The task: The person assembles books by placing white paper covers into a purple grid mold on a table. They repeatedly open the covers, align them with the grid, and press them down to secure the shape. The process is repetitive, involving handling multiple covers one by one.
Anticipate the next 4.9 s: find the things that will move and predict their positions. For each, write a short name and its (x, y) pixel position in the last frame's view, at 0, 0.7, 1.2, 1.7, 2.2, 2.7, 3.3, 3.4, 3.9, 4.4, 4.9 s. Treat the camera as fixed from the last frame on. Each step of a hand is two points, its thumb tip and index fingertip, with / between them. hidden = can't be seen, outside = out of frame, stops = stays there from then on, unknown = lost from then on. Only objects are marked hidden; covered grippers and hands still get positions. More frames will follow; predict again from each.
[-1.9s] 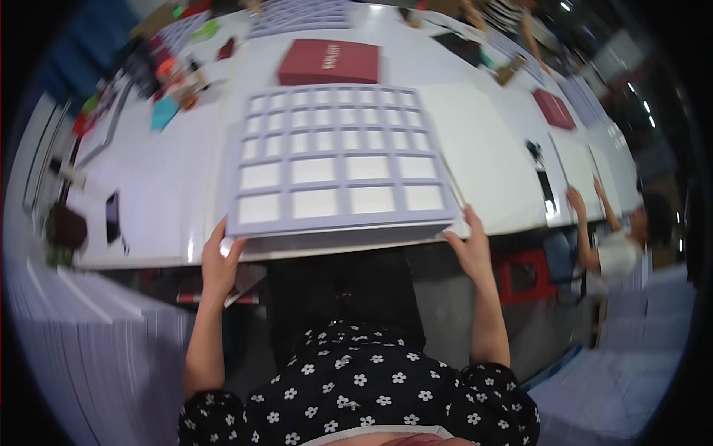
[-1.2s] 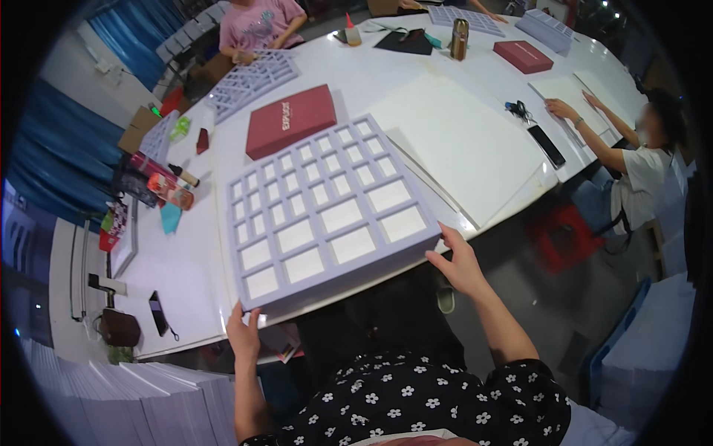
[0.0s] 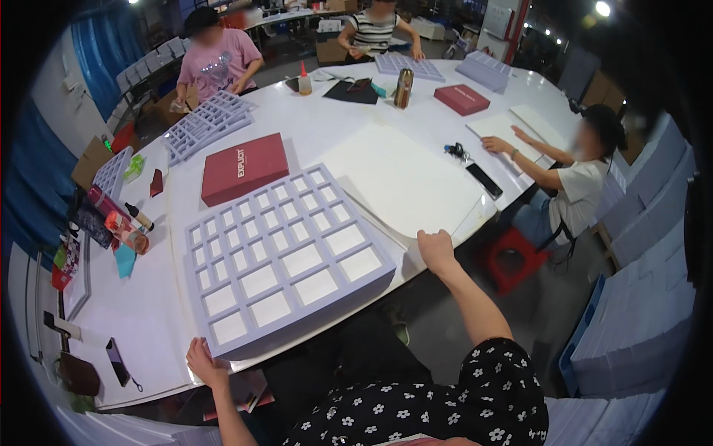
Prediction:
white paper board: (403, 181) (410, 198) (409, 190) (399, 169) (242, 228) (258, 235) (269, 244) (269, 245) (270, 248) stops
left hand: (210, 349)/(201, 341) (207, 352)/(199, 341) (206, 351)/(202, 341) (177, 360)/(176, 353) (138, 340)/(163, 315) (188, 327)/(178, 305) (195, 324)/(184, 303) (196, 324)/(185, 302) (198, 324)/(187, 303) (198, 323)/(186, 302) (201, 324)/(191, 305)
right hand: (422, 242)/(424, 243) (461, 265)/(476, 262) (458, 253)/(455, 249) (450, 229)/(446, 224) (385, 245)/(370, 228) (373, 236)/(369, 218) (379, 259)/(372, 235) (379, 259)/(371, 235) (380, 259)/(371, 235) (380, 259)/(375, 237) (368, 310)/(360, 279)

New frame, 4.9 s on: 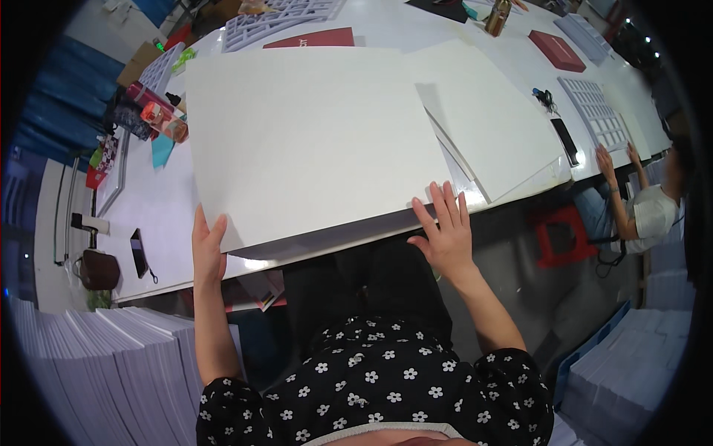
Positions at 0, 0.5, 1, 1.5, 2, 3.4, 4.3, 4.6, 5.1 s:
white paper board: (314, 145) (323, 153) (321, 151) (318, 167) (318, 169) (337, 148) (328, 156) (336, 152) (325, 158)
left hand: (223, 217)/(218, 195) (231, 215)/(224, 193) (237, 214)/(227, 190) (233, 214)/(228, 191) (237, 214)/(230, 193) (245, 232)/(233, 220) (236, 235)/(219, 220) (253, 210)/(233, 179) (356, 164)/(350, 133)
right hand: (413, 237)/(414, 200) (419, 233)/(416, 201) (422, 229)/(419, 199) (426, 224)/(422, 196) (426, 225)/(422, 198) (280, 282)/(268, 222) (425, 211)/(445, 186) (426, 197)/(441, 175) (391, 115)/(400, 107)

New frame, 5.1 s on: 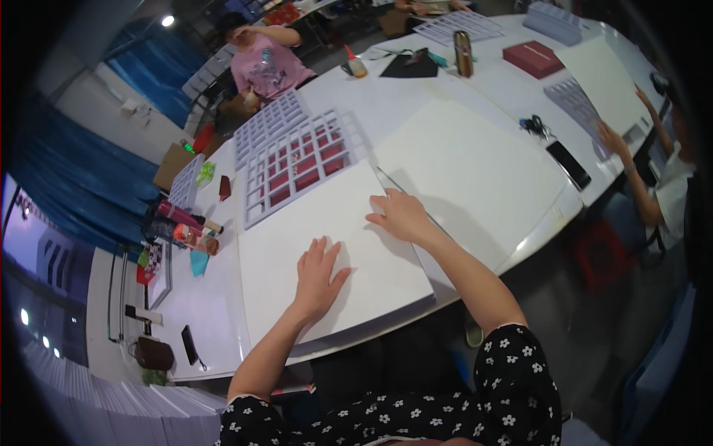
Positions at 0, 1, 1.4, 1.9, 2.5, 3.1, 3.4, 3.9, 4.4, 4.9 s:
purple foam grid: (299, 163) (299, 163) (299, 163) (299, 163) (299, 163) (299, 163) (292, 166) (306, 164) (277, 148) (314, 255)
left hand: (346, 273)/(336, 246) (326, 221)/(312, 201) (275, 234)/(266, 219) (262, 317)/(252, 294) (262, 335)/(266, 319) (264, 301)/(247, 294) (264, 302)/(250, 297) (265, 306)/(250, 301) (265, 301)/(251, 297) (267, 300)/(253, 296)
right hand: (370, 218)/(380, 205) (375, 182)/(368, 165) (378, 179)/(373, 159) (419, 210)/(410, 183) (315, 392)/(288, 364) (302, 260)/(272, 237) (299, 184)/(296, 169) (314, 198)/(281, 179) (302, 202)/(251, 176) (338, 326)/(287, 295)

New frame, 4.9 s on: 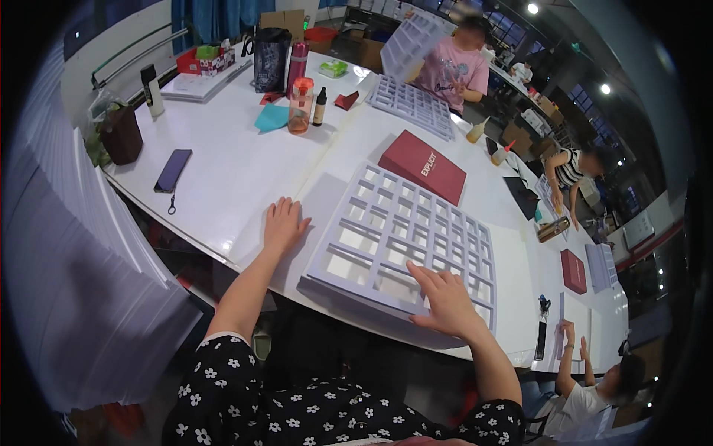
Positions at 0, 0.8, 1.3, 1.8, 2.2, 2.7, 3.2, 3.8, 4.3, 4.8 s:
white paper board: (510, 284) (510, 284) (510, 284) (510, 284) (510, 284) (503, 297) (509, 294) (511, 305) (509, 303) (544, 299)
left hand: (307, 221)/(296, 204) (297, 276)/(291, 246) (296, 275)/(293, 253) (264, 243)/(258, 225) (266, 251)/(255, 232) (268, 254)/(260, 239) (270, 252)/(262, 238) (258, 248)/(254, 233) (266, 251)/(259, 233) (258, 250)/(251, 232)
right hand: (417, 318)/(412, 265) (453, 348)/(476, 333) (447, 347)/(468, 335) (471, 345)/(479, 338) (469, 339)/(491, 336) (472, 340)/(483, 337) (482, 339)/(485, 340) (473, 363)/(481, 361) (483, 373)/(480, 371) (508, 366)/(508, 365)

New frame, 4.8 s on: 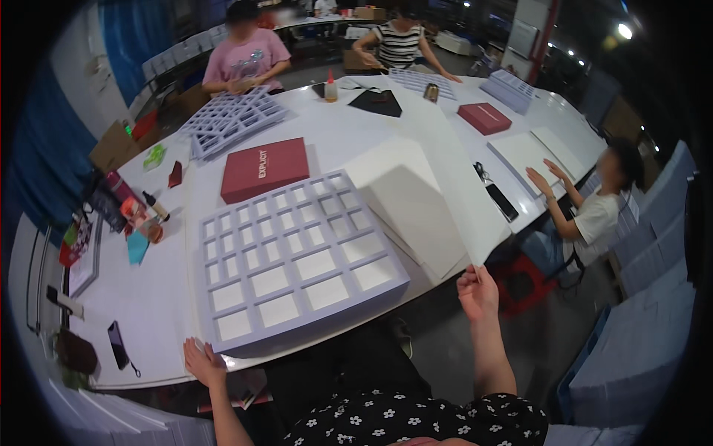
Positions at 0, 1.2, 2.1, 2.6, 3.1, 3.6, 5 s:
white paper board: (455, 178) (337, 186) (264, 238) (283, 247) (288, 248) (288, 250) (284, 257)
left hand: (206, 347)/(190, 339) (160, 346)/(170, 340) (187, 326)/(170, 301) (197, 309)/(184, 285) (200, 307)/(187, 283) (199, 307)/(186, 283) (215, 308)/(199, 284)
right hand: (477, 265)/(476, 264) (435, 264)/(430, 252) (401, 248)/(396, 243) (398, 265)/(393, 243) (399, 272)/(394, 249) (397, 272)/(396, 248) (382, 313)/(370, 290)

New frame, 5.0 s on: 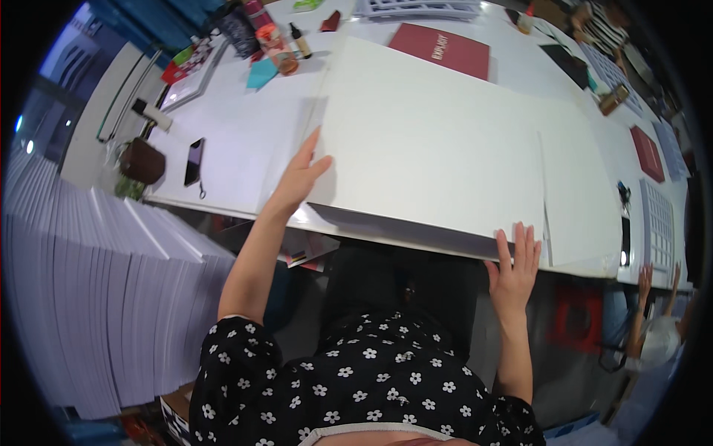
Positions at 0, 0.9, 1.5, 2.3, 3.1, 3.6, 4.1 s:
left hand: (331, 159)/(324, 127) (332, 160)/(330, 135) (330, 161)/(327, 137) (321, 156)/(321, 135) (311, 154)/(313, 137) (321, 160)/(321, 139) (337, 160)/(337, 135)
right hand: (492, 261)/(502, 231) (490, 263)/(500, 233) (487, 262)/(499, 234) (580, 232)/(584, 215) (517, 155)/(521, 151) (507, 106)/(520, 99) (436, 95)/(450, 72)

